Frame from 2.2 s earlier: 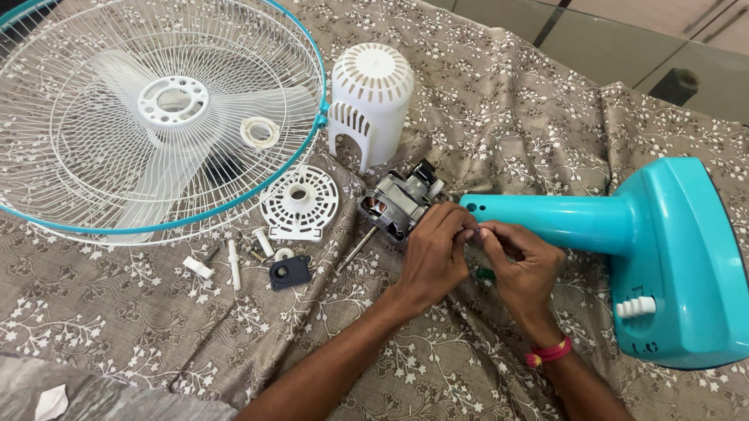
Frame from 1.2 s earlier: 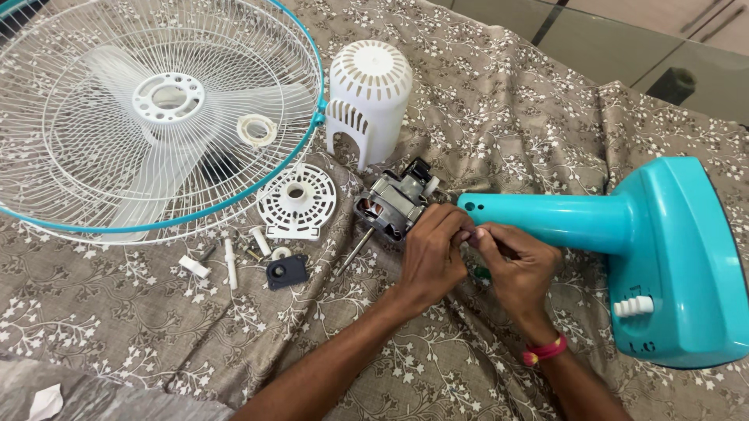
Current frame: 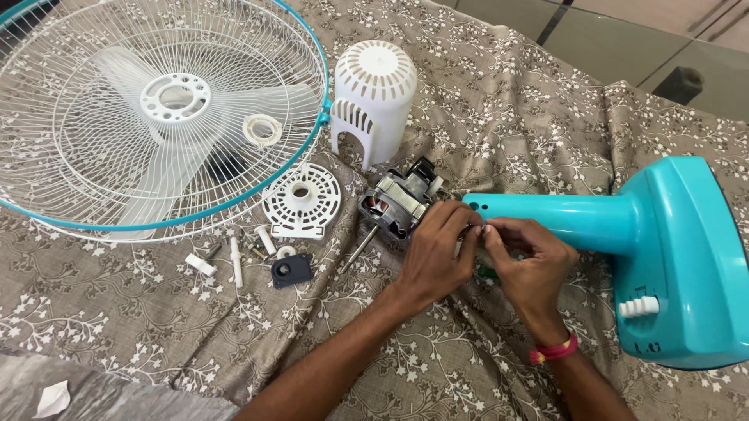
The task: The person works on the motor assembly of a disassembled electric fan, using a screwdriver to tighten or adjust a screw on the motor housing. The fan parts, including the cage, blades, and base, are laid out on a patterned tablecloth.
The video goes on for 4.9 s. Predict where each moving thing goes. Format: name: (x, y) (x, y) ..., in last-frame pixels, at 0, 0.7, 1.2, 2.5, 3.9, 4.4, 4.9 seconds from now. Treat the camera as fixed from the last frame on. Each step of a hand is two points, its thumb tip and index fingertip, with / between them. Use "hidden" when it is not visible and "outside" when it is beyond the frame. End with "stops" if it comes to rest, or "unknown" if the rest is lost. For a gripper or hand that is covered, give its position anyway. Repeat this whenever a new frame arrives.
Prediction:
left hand: (474, 231)/(476, 224) (463, 232)/(471, 225) (460, 234)/(475, 225) (477, 231)/(475, 222) (473, 230)/(477, 222) (458, 235)/(472, 229) (463, 230)/(470, 228)
right hand: (490, 226)/(493, 218) (486, 229)/(483, 222) (490, 225)/(483, 221) (491, 229)/(510, 223) (485, 228)/(486, 216) stops

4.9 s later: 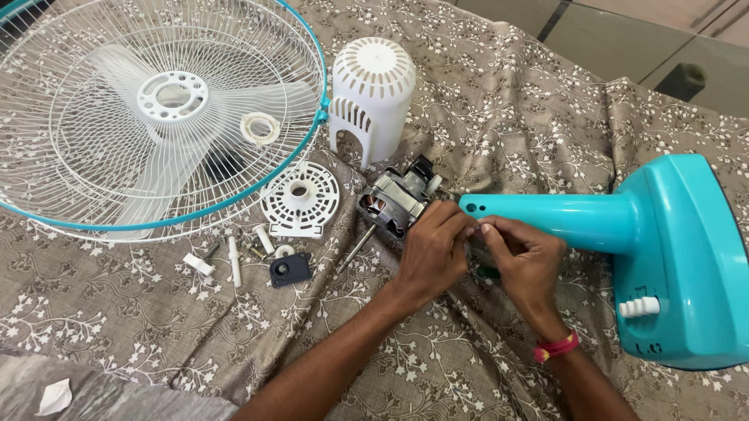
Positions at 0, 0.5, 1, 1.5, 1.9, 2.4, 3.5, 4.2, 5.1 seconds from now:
green-handled screwdriver: (488, 272) (488, 272) (488, 272) (488, 272) (488, 272) (488, 272) (488, 272) (503, 238) (506, 216)
left hand: (463, 229)/(470, 227) (473, 231)/(474, 222) (470, 231)/(475, 223) (468, 230)/(472, 227) (471, 238)/(472, 232) (470, 233)/(471, 226) (462, 236)/(465, 218) (448, 236)/(464, 208) (446, 246)/(452, 216)
right hand: (487, 226)/(484, 215) (486, 228)/(490, 218) (485, 229)/(485, 218) (490, 228)/(483, 221) (493, 226)/(491, 225) (483, 242)/(480, 233) (486, 246)/(484, 237) (505, 247)/(489, 225) (504, 214)/(514, 202)

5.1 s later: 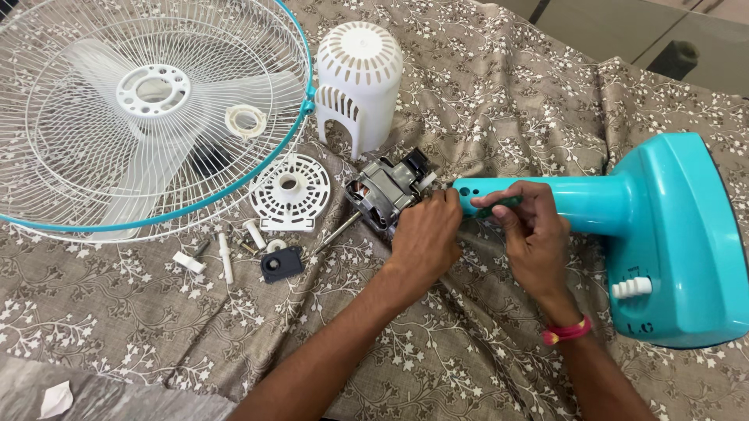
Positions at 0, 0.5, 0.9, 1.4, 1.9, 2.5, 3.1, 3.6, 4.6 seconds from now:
green-handled screwdriver: (496, 207) (500, 205) (497, 205) (480, 197) (469, 195) (471, 200) (464, 204) (467, 202) (468, 216)
left hand: (438, 238)/(443, 208) (438, 235)/(443, 209) (436, 235)/(443, 211) (440, 238)/(447, 208) (431, 240)/(441, 209) (433, 233)/(444, 210) (441, 220)/(446, 213) (468, 217)/(452, 216) (460, 218)/(447, 213)
right hand: (495, 204)/(505, 192) (494, 202)/(513, 190) (489, 204)/(506, 190) (463, 202)/(483, 181) (463, 198)/(463, 183) (454, 208)/(462, 189) (454, 212)/(464, 192) (515, 137)/(483, 88) (423, 143)/(420, 154)

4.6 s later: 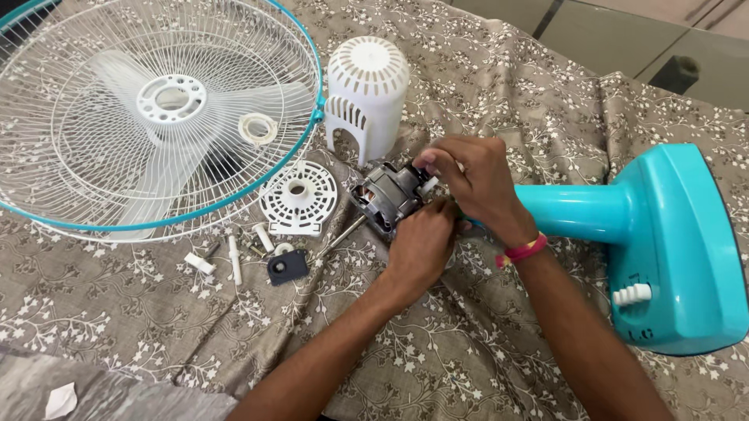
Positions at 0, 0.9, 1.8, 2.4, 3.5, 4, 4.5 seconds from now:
green-handled screwdriver: (470, 220) (497, 230) (514, 235) (513, 244) (508, 238) (511, 240) (502, 236)
left hand: (464, 223)/(451, 217) (444, 228)/(450, 209) (465, 234)/(464, 227) (464, 232)/(470, 224) (449, 229)/(464, 227) (451, 230)/(467, 228) (445, 228)/(465, 224)
right hand: (427, 150)/(424, 160) (477, 234)/(481, 224) (481, 234)/(479, 228) (482, 230)/(483, 216) (478, 230)/(474, 225) (478, 231)/(476, 225) (476, 226)/(470, 222)

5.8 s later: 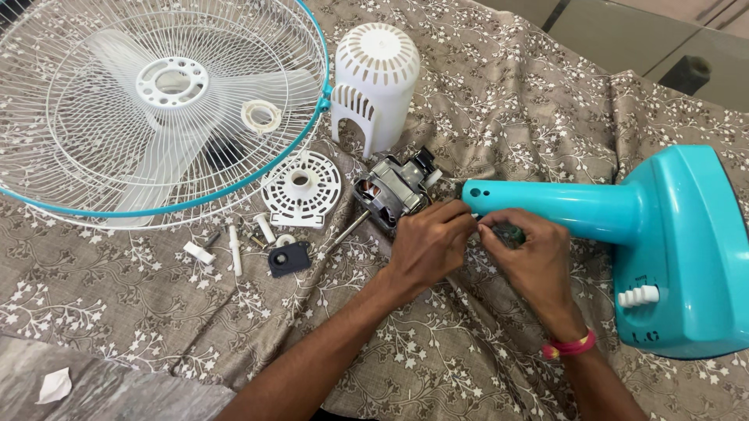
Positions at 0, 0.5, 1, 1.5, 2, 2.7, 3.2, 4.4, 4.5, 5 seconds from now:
green-handled screwdriver: (514, 235) (509, 236) (521, 236) (520, 234) (520, 233) (517, 232) (512, 232) (518, 241) (517, 241) (517, 251)
left hand: (464, 225)/(469, 226) (457, 231)/(475, 226) (460, 222)/(466, 222) (472, 226)/(471, 215) (472, 229)/(467, 225) (476, 239)/(477, 231) (470, 237)/(470, 232) (473, 229)/(471, 223) stops
right hand: (484, 228)/(486, 217) (476, 230)/(477, 222) (487, 230)/(485, 216) (486, 224)/(485, 214) (485, 226)/(485, 218) (484, 236)/(481, 228) (480, 228)/(473, 227) (482, 230)/(496, 214) (482, 232)/(495, 211) (483, 232)/(505, 221)

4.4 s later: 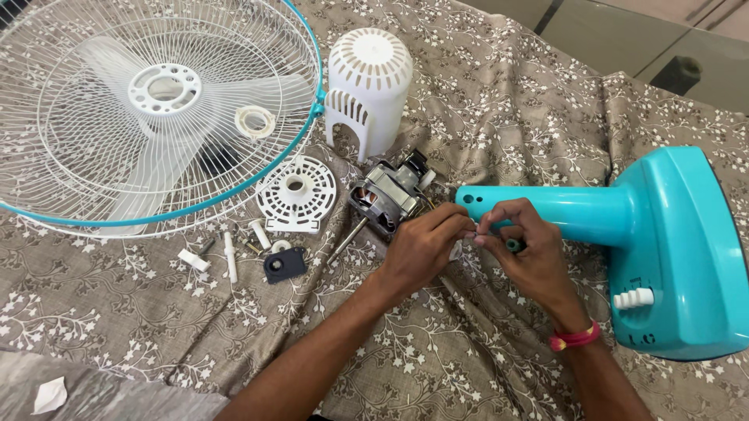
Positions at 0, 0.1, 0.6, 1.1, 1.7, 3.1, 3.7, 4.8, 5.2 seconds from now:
green-handled screwdriver: (513, 244) (512, 244) (511, 254) (507, 261) (503, 259) (501, 256) (496, 258) (501, 267) (511, 305)
left hand: (467, 233)/(466, 228) (469, 229)/(470, 225) (468, 234)/(469, 227) (467, 230)/(472, 228) (458, 229)/(469, 226) (459, 230)/(469, 227) (457, 230)/(465, 221) (454, 232)/(464, 224) (449, 215)/(457, 208)
right hand: (477, 234)/(490, 218) (477, 236)/(489, 216) (478, 236)/(499, 225) (476, 235)/(496, 236) (477, 231)/(495, 232) (475, 231)/(499, 231) (475, 232)/(497, 232) (476, 244)/(495, 244) (481, 273)/(504, 282)

